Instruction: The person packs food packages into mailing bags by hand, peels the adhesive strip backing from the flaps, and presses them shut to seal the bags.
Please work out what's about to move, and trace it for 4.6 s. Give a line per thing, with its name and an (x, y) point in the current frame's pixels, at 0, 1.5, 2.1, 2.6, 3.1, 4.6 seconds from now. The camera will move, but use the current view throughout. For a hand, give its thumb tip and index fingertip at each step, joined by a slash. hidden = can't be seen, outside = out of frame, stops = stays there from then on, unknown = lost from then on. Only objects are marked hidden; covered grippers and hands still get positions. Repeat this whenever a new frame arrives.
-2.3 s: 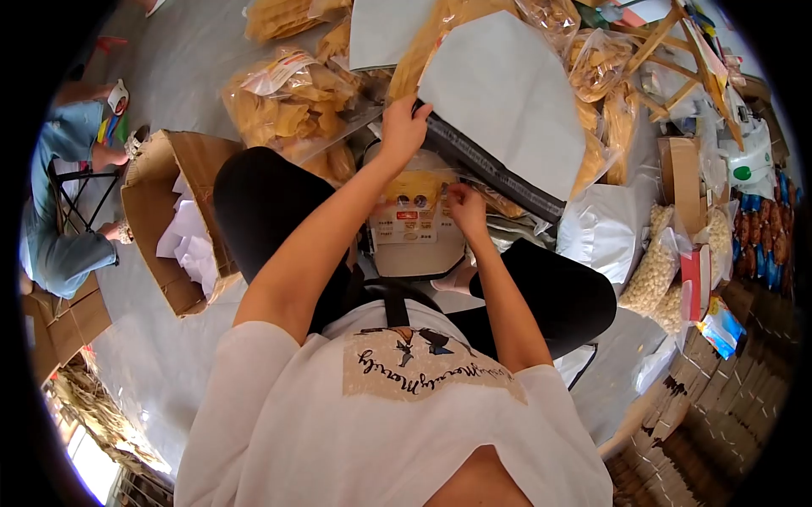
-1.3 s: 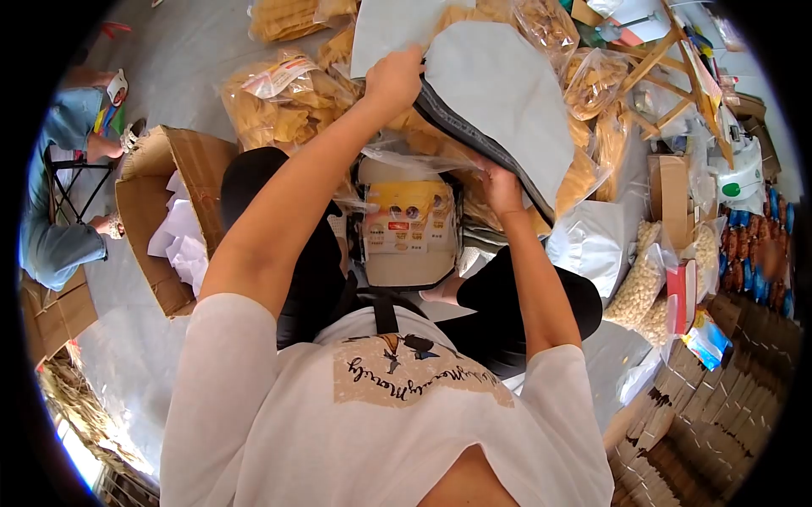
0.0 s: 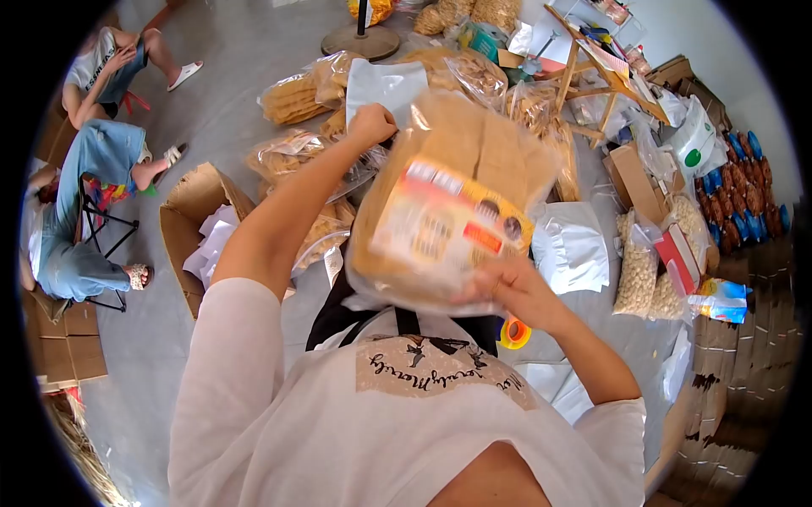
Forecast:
grey plastic mailing bag: (396, 120) (421, 76) (413, 66) (419, 83) (450, 112) (460, 115)
left hand: (392, 128)/(390, 124) (416, 62)/(436, 42) (385, 62)/(407, 40) (385, 70)/(385, 62) (375, 104)/(379, 102) (384, 112)/(385, 113)
right hand: (478, 277)/(467, 297) (432, 80)/(428, 75) (441, 52)/(434, 45) (453, 100)/(454, 79) (514, 170)/(507, 153) (519, 160)/(518, 156)

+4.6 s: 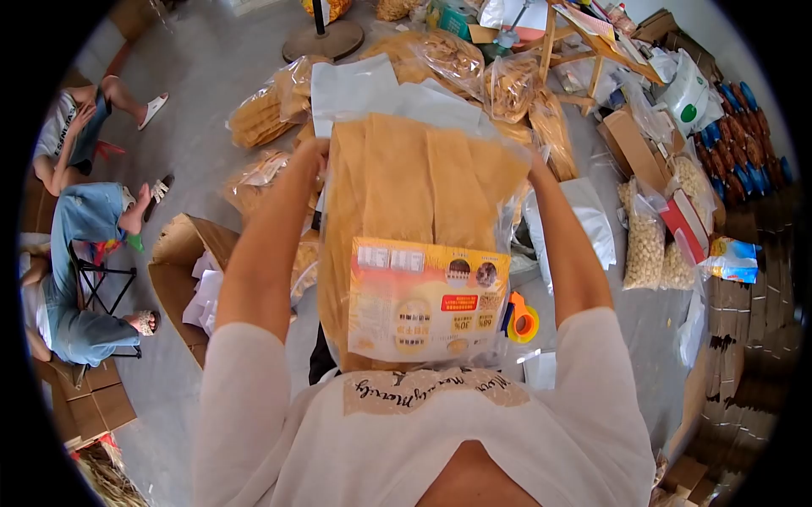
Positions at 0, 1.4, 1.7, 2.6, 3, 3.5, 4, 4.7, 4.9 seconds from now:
grey plastic mailing bag: (431, 112) (431, 180) (427, 219) (444, 167) (445, 205) (467, 239) (465, 245) (414, 272) (412, 270)
clear labelled pack of tofu skin sheets: (421, 241) (421, 241) (421, 241) (445, 191) (437, 231) hidden hidden hidden hidden
left hand: (347, 126)/(348, 127) (305, 207)/(319, 224) (310, 300)/(316, 303) (310, 109)/(331, 90) (304, 200)/(336, 194) (387, 315)/(409, 292) (391, 361)/(407, 331) (254, 333)/(266, 322) (256, 335)/(272, 332)
right hand: (505, 149)/(504, 145) (557, 262)/(550, 242) (541, 327)/(530, 314) (601, 145)/(598, 128) (590, 200)/(584, 188) (421, 312)/(403, 278) (505, 277)/(515, 250) (531, 353)/(537, 321) (605, 356)/(626, 319)

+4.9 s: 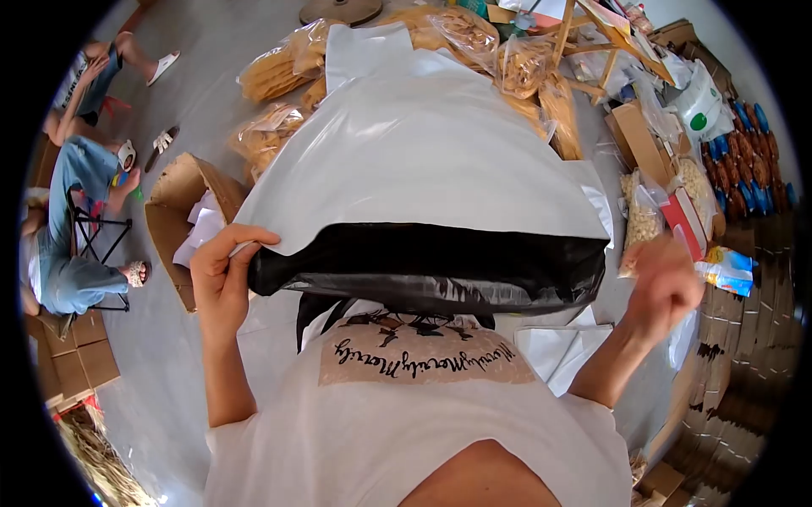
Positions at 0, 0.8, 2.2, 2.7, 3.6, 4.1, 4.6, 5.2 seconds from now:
grey plastic mailing bag: (419, 184) (413, 180) (411, 198) (413, 199) (411, 198) (398, 181) (393, 181) (409, 200)
left hand: (248, 238)/(265, 235) (343, 258)/(344, 238) (303, 280)/(312, 276) (315, 268)/(317, 268) (314, 257)/(313, 256) (296, 262)/(295, 255) (292, 268)/(288, 261) (282, 288)/(263, 287)
right hand: (613, 288)/(635, 242) (525, 260)/(507, 246) (537, 271)/(528, 282) (517, 267)/(509, 275) (522, 267)/(515, 277) (326, 229)/(323, 229) (303, 253)/(309, 247) (656, 195)/(644, 208)

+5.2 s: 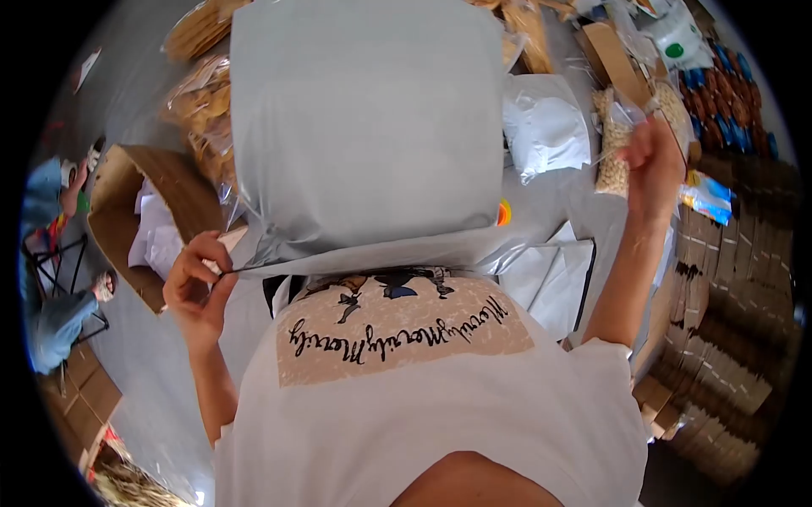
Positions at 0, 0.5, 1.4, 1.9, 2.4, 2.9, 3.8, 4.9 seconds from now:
grey plastic mailing bag: (368, 133) (372, 136) (366, 130) (365, 126) (375, 92) (591, 84) (575, 117) (575, 117)
grey plastic mailing bag: hidden hidden hidden hidden hidden outside (360, 54) (357, 19)
left hand: (236, 275)/(213, 283) (228, 273)/(209, 284) (267, 199)/(251, 172) (325, 212)/(294, 163) (282, 154)/(301, 139) (582, 24)/(572, 41) (360, 117)/(348, 123) (309, 45)/(305, 50)
right hand: (663, 126)/(650, 138) (522, 256)/(531, 239) (470, 194)/(469, 188) (460, 193)/(462, 160) (473, 173)/(449, 150) (624, 164)/(610, 144) (524, 80)/(502, 91) (512, 76)/(521, 80)

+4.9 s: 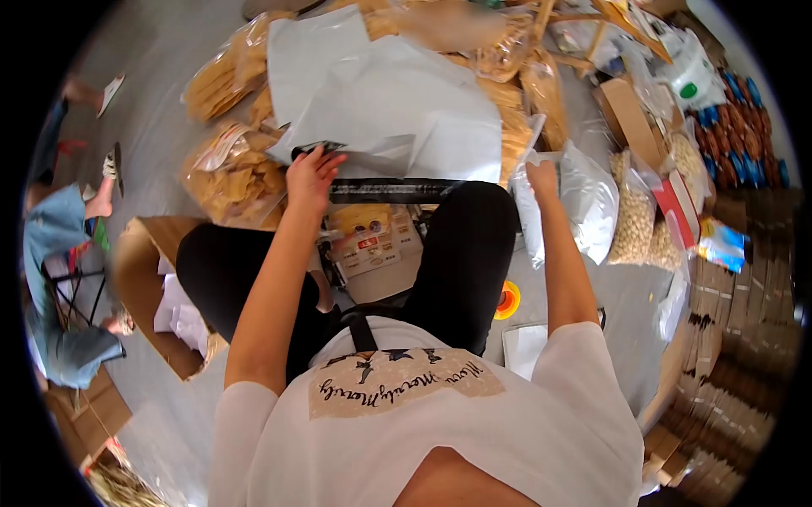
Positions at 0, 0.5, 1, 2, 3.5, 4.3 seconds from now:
grey plastic mailing bag: (368, 112) (387, 116) (385, 77) (213, 74) (439, 57) (399, 218)
clear labelled pack of tofu skin sheets: (511, 124) (520, 126) (571, 113) (325, 309) (398, 254) (398, 254)
left hand: (320, 147)/(316, 147) (356, 170)/(346, 168) (296, 63)/(295, 46) (304, 94)/(267, 34) (436, 104)/outside (349, 226)/(365, 188)
right hand: (527, 163)/(535, 164) (531, 145)/(524, 153) (660, 19)/(640, 21) (397, 440)/(414, 428) (492, 95)/(498, 72) (552, 218)/(549, 201)

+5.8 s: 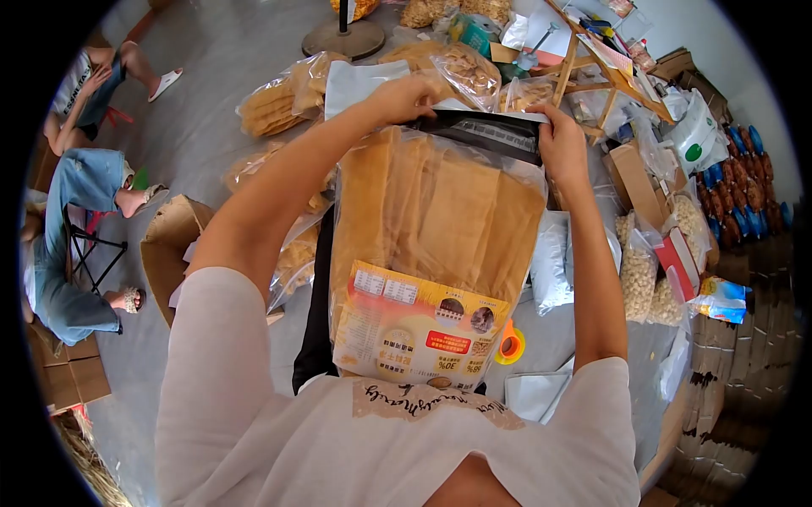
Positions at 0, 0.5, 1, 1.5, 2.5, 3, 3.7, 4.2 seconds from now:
grey plastic mailing bag: (480, 129) (465, 113) (451, 118) (446, 136) (442, 218) (435, 258) (459, 268) (443, 282)
clear labelled pack of tofu skin sheets: (434, 253) (434, 253) (434, 253) (434, 253) (446, 234) (401, 278) hidden hidden
left hand: (432, 108)/(435, 91) (394, 66)/(393, 69) (352, 93)/(358, 86) (340, 124)/(349, 125) (301, 181)/(317, 188) (285, 264)/(298, 236) (332, 344)/(341, 327) (312, 358)/(326, 341)
right hand: (547, 121)/(537, 111) (563, 127)/(556, 114) (545, 152)/(539, 137) (560, 198)/(559, 181) (581, 246)/(573, 226) (570, 312)/(565, 294) (402, 307)/(399, 290) (483, 338)/(482, 327)

